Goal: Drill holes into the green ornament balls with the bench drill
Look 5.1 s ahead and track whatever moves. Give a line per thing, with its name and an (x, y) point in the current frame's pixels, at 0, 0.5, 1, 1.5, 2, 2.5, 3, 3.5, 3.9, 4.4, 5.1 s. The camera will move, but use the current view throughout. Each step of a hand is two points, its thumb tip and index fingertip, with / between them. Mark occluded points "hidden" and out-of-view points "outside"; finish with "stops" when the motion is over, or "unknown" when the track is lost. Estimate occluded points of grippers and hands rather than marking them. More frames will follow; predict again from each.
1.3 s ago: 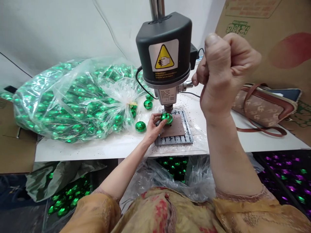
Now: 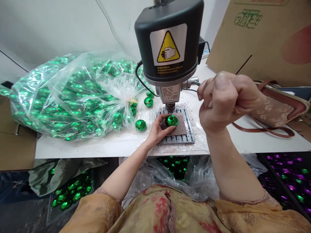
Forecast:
green ornament ball: (141, 125) (141, 125) (141, 125) (141, 125) (151, 120) (169, 119) (172, 121) (172, 121) (172, 121) (172, 120) hidden
metal drill feed lever: (197, 82) (197, 84) (198, 81) (198, 81) (199, 80) (204, 80) (203, 79) (201, 80) (200, 83) (199, 84) (198, 80)
left hand: (175, 126)/(170, 116) (175, 127)/(170, 116) (175, 125)/(169, 117) (172, 155)/(172, 145) (152, 119)/(148, 115) (171, 120)/(166, 113) (175, 125)/(170, 116) (176, 126)/(170, 116) (176, 126)/(170, 116) (176, 125)/(170, 116) (165, 134)/(167, 127)
right hand: (217, 79)/(225, 107) (210, 92)/(220, 113) (221, 50)/(227, 90) (230, 26)/(230, 70) (228, 28)/(231, 74) unknown

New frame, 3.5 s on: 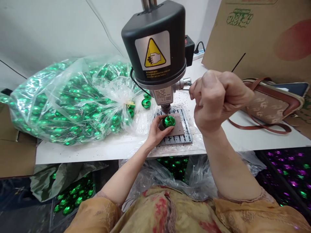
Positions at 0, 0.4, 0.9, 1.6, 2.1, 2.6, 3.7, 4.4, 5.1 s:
green ornament ball: (146, 104) (146, 104) (146, 104) (146, 104) (146, 104) (163, 119) (169, 122) (168, 121) (165, 130)
left hand: (173, 126)/(167, 116) (173, 126)/(167, 116) (174, 126)/(167, 116) (163, 135)/(164, 128) (149, 103)/(145, 100) (165, 121)/(160, 115) (174, 126)/(167, 116) (173, 126)/(167, 117) (174, 135)/(165, 126)
right hand: (207, 72)/(215, 102) (204, 86)/(210, 109) (198, 93)/(208, 114) (206, 31)/(216, 75) (205, 28)/(219, 76) (208, 28)/(218, 77) (206, 72)/(215, 103) (199, 97)/(209, 114) (200, 22)/(216, 71)

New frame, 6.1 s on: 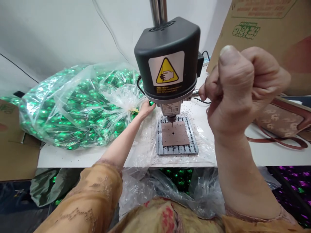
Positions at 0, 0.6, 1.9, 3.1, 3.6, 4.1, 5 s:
green ornament ball: (159, 116) (167, 130) (175, 132) (174, 132) hidden hidden hidden
green ornament ball: hidden hidden hidden (139, 123) (139, 123) (136, 116) (175, 132)
metal drill feed lever: (198, 93) (203, 98) (201, 99) (199, 97) (197, 97) (199, 96) (204, 99)
right hand: (224, 50)/(235, 95) (231, 50)/(231, 97) (227, 82)/(232, 116) (225, 64)/(235, 104) (228, 48)/(234, 91) (230, 48)/(235, 91) (229, 54)/(232, 99)

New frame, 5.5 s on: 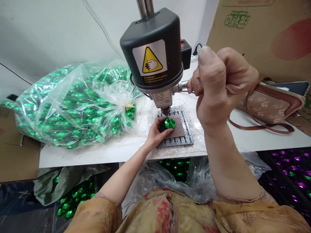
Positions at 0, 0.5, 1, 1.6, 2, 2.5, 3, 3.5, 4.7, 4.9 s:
green ornament ball: (169, 124) (168, 122) (167, 122) (163, 137) hidden hidden hidden hidden hidden hidden
green ornament ball: (130, 113) (130, 113) (130, 113) (130, 113) (130, 113) (130, 112) (137, 116) (162, 120) (168, 123) (166, 122)
left hand: (173, 129)/(167, 118) (173, 129)/(167, 119) (173, 129)/(167, 119) (178, 145)/(169, 134) (174, 158)/(176, 149) (134, 112)/(133, 111) (140, 113)/(141, 111) (163, 120)/(160, 113) (173, 128)/(167, 119) (173, 129)/(168, 119)
right hand: (204, 46)/(212, 88) (200, 84)/(212, 108) (195, 101)/(210, 118) (201, 33)/(212, 72) (201, 32)/(212, 75) (202, 34)/(210, 77) (203, 39)/(208, 82) (205, 38)/(210, 82) (202, 63)/(214, 99) (202, 78)/(215, 106)

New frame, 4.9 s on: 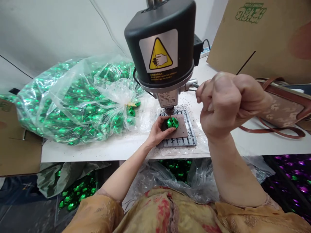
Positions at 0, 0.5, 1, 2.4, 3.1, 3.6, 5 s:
green ornament ball: (131, 112) (131, 112) (131, 112) (144, 112) (168, 125) (173, 126) (171, 122)
left hand: (176, 129)/(171, 118) (176, 129)/(170, 118) (175, 128)/(170, 118) (146, 109)/(144, 104) (170, 127)/(167, 116) (174, 129)/(172, 117) (178, 128)/(169, 119)
right hand: (220, 76)/(228, 109) (211, 94)/(225, 117) (210, 91)/(220, 116) (224, 33)/(224, 86) (230, 29)/(223, 86) (239, 35)/(224, 89) (208, 101)/(219, 119)

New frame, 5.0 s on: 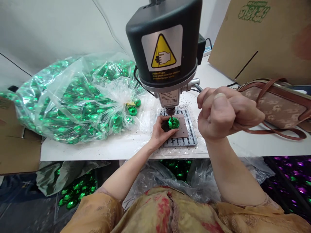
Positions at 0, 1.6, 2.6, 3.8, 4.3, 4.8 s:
green ornament ball: (132, 111) (140, 110) (171, 122) stops
left hand: (178, 129)/(169, 119) (144, 108)/(138, 105) (173, 125)/(167, 116) (177, 129)/(171, 118) stops
right hand: (211, 102)/(222, 120) (231, 18)/(230, 72) (233, 26)/(238, 82) (233, 63)/(235, 106) (219, 91)/(228, 115) (211, 106)/(220, 122)

